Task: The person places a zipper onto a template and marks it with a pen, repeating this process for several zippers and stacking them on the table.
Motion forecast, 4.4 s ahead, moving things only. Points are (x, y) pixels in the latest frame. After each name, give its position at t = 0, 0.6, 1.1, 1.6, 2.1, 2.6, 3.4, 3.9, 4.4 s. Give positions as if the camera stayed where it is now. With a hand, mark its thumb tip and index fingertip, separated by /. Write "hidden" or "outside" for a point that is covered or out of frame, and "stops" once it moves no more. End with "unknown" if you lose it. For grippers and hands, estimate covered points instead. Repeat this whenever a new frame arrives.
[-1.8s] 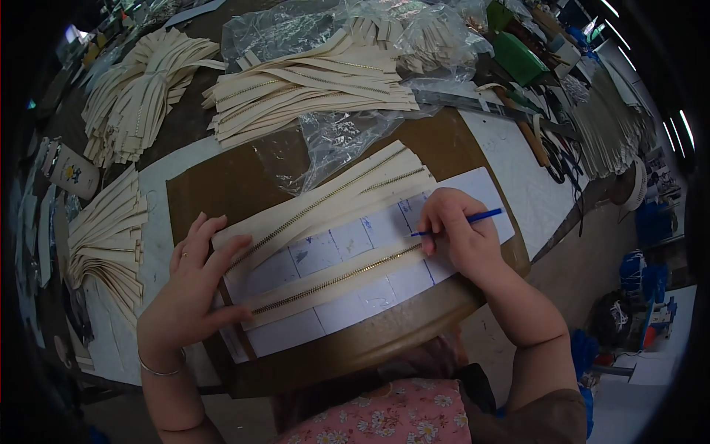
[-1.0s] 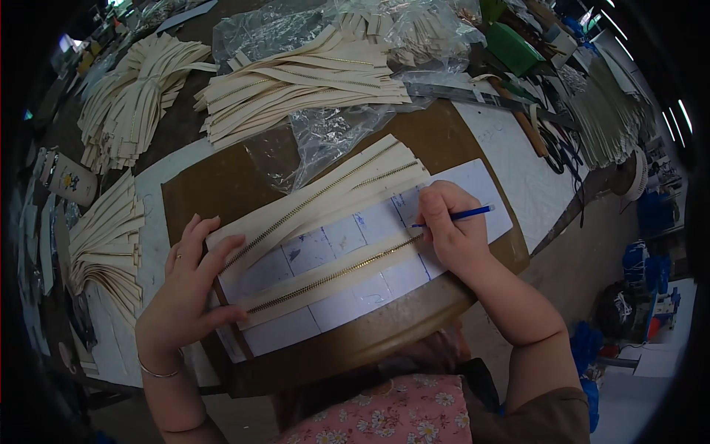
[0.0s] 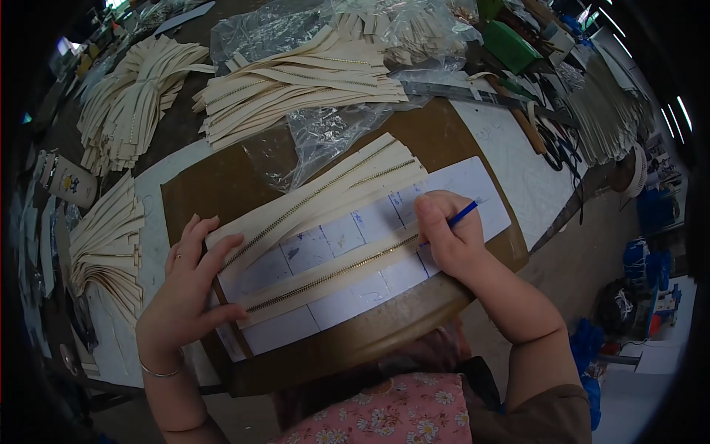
blue pen: (454, 220) (445, 265) (342, 108) (280, 65) (340, 298) (341, 296) (475, 228) (454, 210) (450, 213)
cream zipper: (333, 273) (325, 273) (287, 213) hidden hidden hidden hidden hidden hidden
cream zipper: hidden hidden (287, 70) (231, 51) (298, 287) (297, 284) (320, 273) (325, 273) (331, 268)
right hand: (418, 200)/(425, 236) (418, 241)/(413, 227) (321, 101)/(303, 81) (257, 55)/(239, 43) (307, 277)/(297, 273) (313, 276)/(295, 266) (440, 192)/(435, 190) (435, 182)/(432, 214) (429, 184)/(424, 217)

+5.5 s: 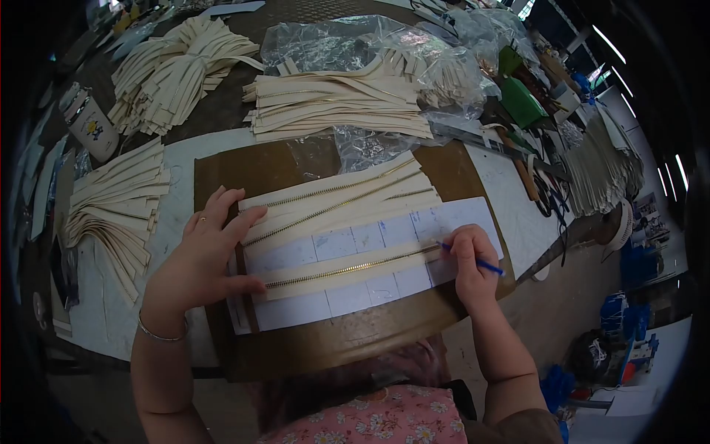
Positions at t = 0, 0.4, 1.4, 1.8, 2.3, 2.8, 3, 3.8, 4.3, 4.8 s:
blue pen: (475, 260) (458, 268) (348, 103) (335, 109) (341, 108) (355, 301) (353, 303) (438, 241) (484, 235) (464, 235)
cream zipper: hidden hidden hidden hidden (314, 97) (330, 290) (324, 294) (342, 289) (354, 283) (358, 281)
left hand: (255, 288)/(259, 215) (255, 275)/(247, 259) (268, 277)/(272, 229) (253, 265)/(268, 236) (245, 253)/(252, 216) (248, 262)/(256, 215) (265, 288)/(265, 218) (274, 321)/(278, 237) stops
right hand: (458, 237)/(451, 249) (441, 246)/(437, 235) (320, 95)/(320, 84) (316, 116)/(317, 104) (318, 103)/(320, 93) (324, 299)/(317, 295) (321, 300)/(312, 295) (410, 228)/(402, 216) (461, 211)/(454, 212) (449, 206)/(438, 237)

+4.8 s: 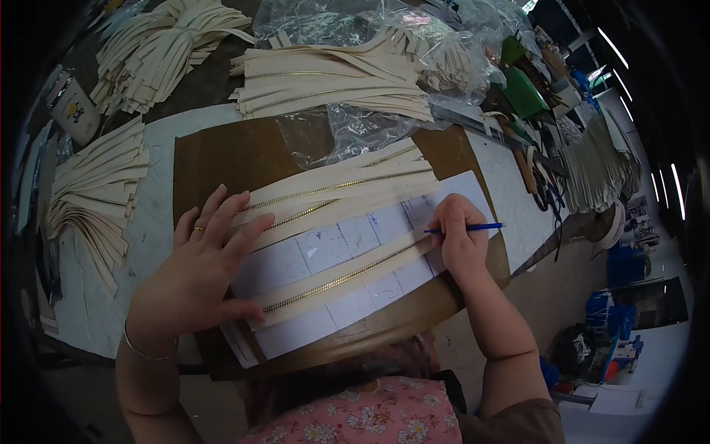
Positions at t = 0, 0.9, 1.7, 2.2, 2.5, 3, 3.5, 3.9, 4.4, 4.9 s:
blue pen: (466, 228) (467, 230) (470, 237) (459, 247) (439, 165) (463, 159) (461, 160) (457, 162) (459, 166) (421, 199)
cream zipper: (351, 274) (352, 273) (357, 274) (341, 230) hidden hidden hidden hidden hidden hidden
small stack of cream zippers: (338, 191) (338, 191) (338, 191) (338, 191) (328, 197) (289, 178) (84, 205) (91, 192) stops
right hand: (451, 196)/(437, 228) (449, 200)/(436, 229) (447, 210)/(441, 245) (430, 226)/(431, 210) (419, 143)/(418, 133) (441, 140)/(439, 139) (439, 139)/(437, 138) (434, 142)/(433, 140) (433, 145)/(427, 137) (391, 233)/(388, 195)

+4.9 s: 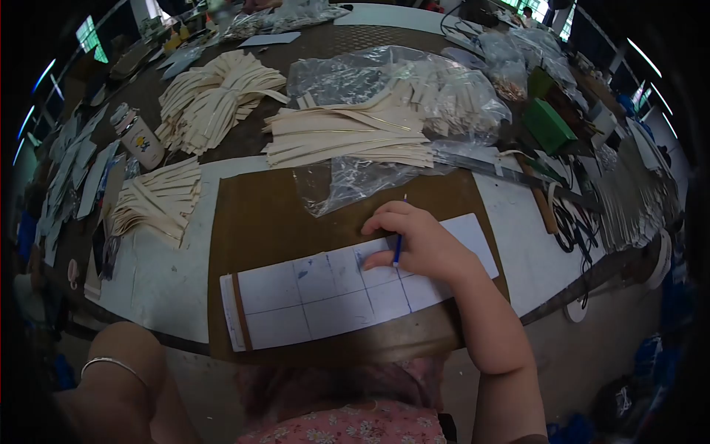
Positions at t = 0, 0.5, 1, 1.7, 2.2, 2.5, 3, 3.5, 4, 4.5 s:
blue pen: (398, 239) (393, 245) (389, 243) (391, 244) (395, 249) (387, 231) (388, 227) (386, 231) (372, 244) (371, 339)
white paper template: (361, 287) (361, 287) (361, 287) (361, 287) (361, 287) (361, 287) (363, 301) (389, 278) (385, 305) (375, 317)
large pile of cream zippers: (346, 135) (346, 135) (351, 136) (348, 147) (342, 165) stops
cream zipper: hidden hidden hidden hidden hidden (345, 217) (332, 219) (337, 220) (326, 222) (309, 318)
left hand: (195, 411)/(203, 421) (305, 200)/(320, 157) (325, 144)/(320, 103) (318, 171)/(328, 144) (326, 244)/(342, 202) (293, 290)/(303, 224) (257, 332)/(300, 276) (289, 302)/(308, 272) (268, 336)/(299, 335) (258, 331)/(270, 335)
right hand: (368, 267)/(369, 234) (373, 286)/(365, 245) (374, 284)/(359, 243) (375, 287)/(360, 243) (375, 287)/(363, 246) (361, 245)/(355, 219) (360, 236)/(356, 218) (363, 235)/(357, 224) (352, 238)/(347, 226) (347, 318)/(345, 308)

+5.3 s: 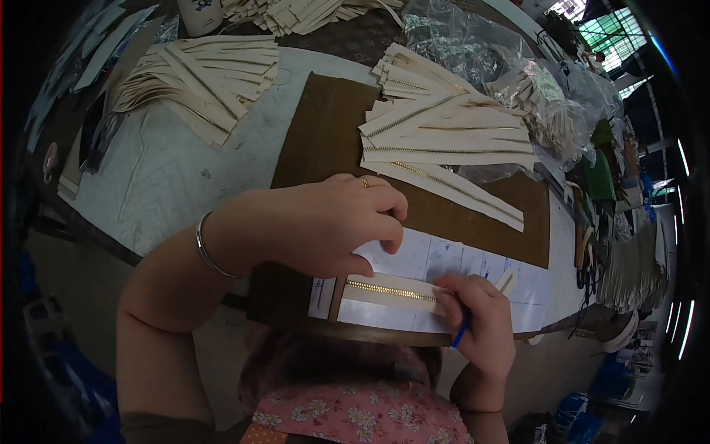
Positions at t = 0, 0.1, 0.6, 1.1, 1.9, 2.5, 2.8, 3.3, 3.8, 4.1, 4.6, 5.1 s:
blue pen: (466, 316) (465, 317) (493, 316) (520, 307) (540, 308) (534, 312) (531, 313) (539, 321) (536, 328) (534, 329) (516, 332) (520, 251)
cream zipper: (427, 296) (427, 297) (424, 299) (423, 299) (426, 299) (429, 299) (428, 298) (432, 298) (432, 299) (431, 299) (432, 272) (447, 233)
cream zipper: (448, 186) (448, 186) (448, 186) (448, 186) (448, 186) (448, 186) (448, 186) (448, 186) (448, 186) (448, 186) (448, 186) (514, 201)
left hand: (354, 274)/(382, 254) (354, 276)/(382, 254) (345, 282)/(382, 255) (344, 278)/(384, 250) (343, 282)/(384, 249) (339, 284)/(377, 251) (340, 283)/(378, 251) (340, 283)/(378, 251) (338, 285)/(376, 251) (339, 283)/(376, 250) (360, 248)/(391, 227) (385, 198)/(428, 162)
right hand: (442, 297)/(441, 283) (441, 298)/(440, 284) (474, 289)/(473, 276) (506, 283)/(514, 277) (549, 285)/(521, 299) (539, 287)/(517, 299) (532, 284)/(514, 299) (545, 295)/(521, 309) (543, 305)/(515, 322) (538, 305)/(514, 322) (512, 303)/(512, 295) (515, 229)/(521, 219)

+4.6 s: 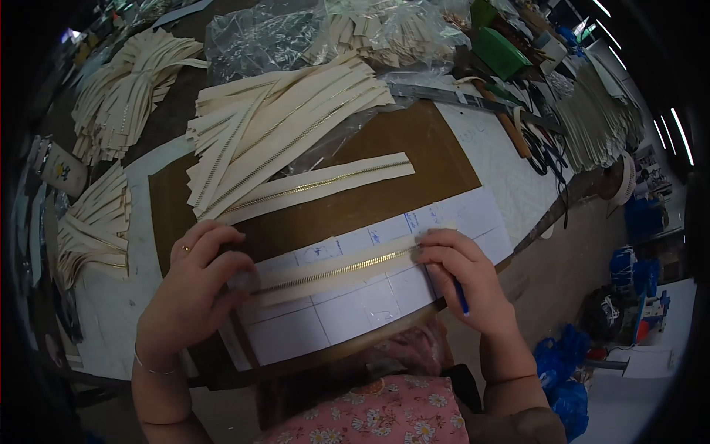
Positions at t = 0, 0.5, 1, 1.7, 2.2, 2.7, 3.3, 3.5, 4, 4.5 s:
blue pen: (458, 289) (408, 201) (493, 287) (479, 276) (478, 271) (495, 272) (475, 256) (472, 256) (468, 259) (478, 275)
cream zipper: (342, 270) (337, 224) stops
cream zipper: (313, 184) (314, 182) (353, 294) (347, 299) (352, 298) (361, 293) stops
left hand: (238, 300)/(243, 272) (237, 245)/(238, 195) (250, 321)/(261, 302) (256, 326)/(265, 265) (256, 330)/(266, 263) (257, 334)/(267, 264) (254, 339)/(262, 264) (253, 340)/(261, 264) (252, 340)/(261, 264) (257, 337)/(265, 265)
right hand: (436, 259)/(427, 252) (389, 181)/(385, 168) (443, 277)/(448, 266) (441, 263)/(439, 258) (440, 259)/(445, 236) (466, 247)/(462, 242) (450, 228)/(440, 255) (443, 231)/(434, 252) (443, 232)/(435, 255) (448, 253)/(444, 274)

